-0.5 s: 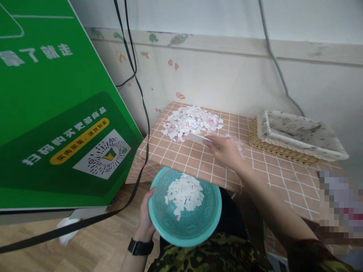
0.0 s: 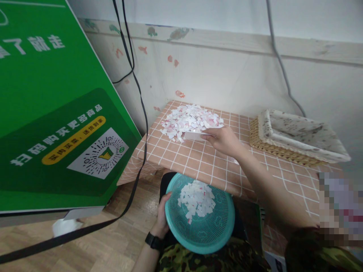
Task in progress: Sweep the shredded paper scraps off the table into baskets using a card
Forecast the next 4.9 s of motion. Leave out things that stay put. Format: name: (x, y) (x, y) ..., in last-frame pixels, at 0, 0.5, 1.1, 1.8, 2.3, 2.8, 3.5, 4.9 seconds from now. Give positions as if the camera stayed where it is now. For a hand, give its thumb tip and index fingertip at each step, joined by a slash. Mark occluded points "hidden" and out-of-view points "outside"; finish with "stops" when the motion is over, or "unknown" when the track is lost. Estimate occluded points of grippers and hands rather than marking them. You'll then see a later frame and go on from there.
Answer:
white card: (195, 136) (194, 138) (194, 140) (190, 139) (194, 137) (190, 137) (190, 140) (196, 147)
right hand: (205, 136)/(200, 137) (206, 139)/(202, 139) (205, 140)/(200, 139) (200, 137)/(196, 139) (204, 135)/(202, 137) (201, 136)/(197, 138) (201, 139)/(198, 141) (208, 147)/(205, 147)

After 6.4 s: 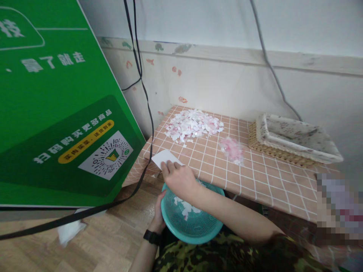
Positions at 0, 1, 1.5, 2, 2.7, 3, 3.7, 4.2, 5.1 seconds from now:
teal plastic colander basket: (192, 213) (189, 207) (190, 203) (189, 203) (190, 202) (191, 201) (187, 202) (183, 199) (182, 201)
white card: (164, 159) (218, 145) (195, 139) (195, 145) (197, 146) (198, 138) (199, 145) (196, 152) (201, 139)
left hand: (167, 191)/(171, 193) (164, 191)/(167, 191) (164, 186)/(167, 187) (165, 185)/(170, 186) (165, 185)/(169, 186) (165, 184)/(169, 186) (158, 186)/(162, 188) (156, 179)/(160, 181) (155, 180)/(159, 181)
right hand: (167, 172)/(163, 164) (224, 151)/(220, 145) (203, 142)/(199, 141) (206, 149)/(201, 146) (208, 146)/(200, 146) (206, 140)/(202, 140) (210, 146)/(205, 146) (206, 156)/(199, 154) (210, 140)/(207, 140)

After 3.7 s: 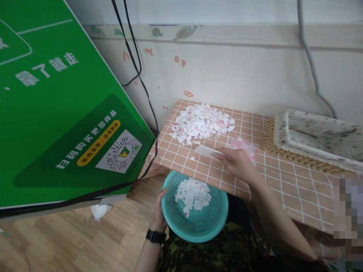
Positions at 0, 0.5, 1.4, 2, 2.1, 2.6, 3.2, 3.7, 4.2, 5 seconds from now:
white card: (206, 153) (203, 161) (208, 145) (209, 142) (211, 141) (210, 139) (211, 141) (212, 145) (209, 148) (211, 143)
right hand: (218, 155)/(213, 153) (214, 167)/(206, 163) (218, 147)/(215, 146) (218, 144)/(215, 143) (219, 142)/(216, 140) (220, 141)/(217, 139) (222, 142)/(218, 141) (220, 144)/(216, 143) (219, 147)/(216, 146) (220, 144)/(217, 141)

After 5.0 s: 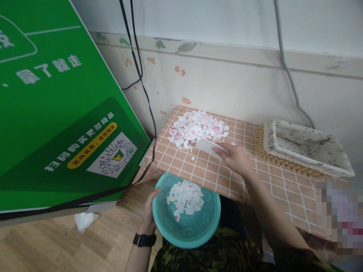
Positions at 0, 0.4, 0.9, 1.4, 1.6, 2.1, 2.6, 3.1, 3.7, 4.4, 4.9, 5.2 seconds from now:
white card: (208, 147) (202, 147) (197, 144) (198, 140) (198, 141) (201, 145) (200, 150) (206, 152) (208, 169) (202, 182) (204, 170) (201, 160)
small clump of white paper scraps: hidden hidden hidden hidden hidden (193, 155) (195, 157) (197, 161) (195, 166) (190, 172) stops
right hand: (216, 148)/(213, 146) (210, 147)/(206, 146) (206, 143)/(202, 144) (206, 138)/(204, 140) (206, 139)/(205, 142) (209, 144)/(206, 146) (209, 149)/(203, 149) (217, 154)/(213, 153) (221, 174)/(213, 169) (215, 190)/(206, 185) (215, 176)/(207, 170) (212, 166)/(206, 161)

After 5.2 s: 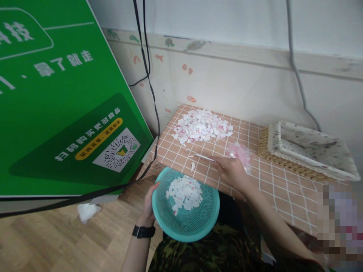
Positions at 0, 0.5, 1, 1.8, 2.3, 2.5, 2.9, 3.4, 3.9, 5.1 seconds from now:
white card: (204, 157) (200, 157) (198, 167) (202, 146) (199, 146) (197, 146) (197, 145) (195, 143) (191, 142) (196, 145)
right hand: (216, 163)/(210, 159) (210, 161)/(204, 158) (211, 172)/(202, 167) (212, 146)/(207, 146) (209, 146)/(204, 147) (205, 145)/(201, 146) (206, 144)/(201, 144) (204, 143)/(200, 144) (201, 144)/(199, 146) (205, 146)/(200, 145)

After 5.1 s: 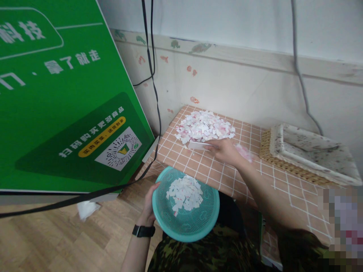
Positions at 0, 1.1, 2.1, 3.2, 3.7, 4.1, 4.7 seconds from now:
white card: (199, 145) (183, 160) (203, 147) (223, 141) (224, 141) (221, 140) (221, 142)
right hand: (208, 146)/(203, 146) (189, 172)/(184, 163) (206, 159)/(203, 151) (231, 143)/(228, 146) (233, 142)/(230, 143) (231, 140)/(225, 140) (231, 141)/(225, 140)

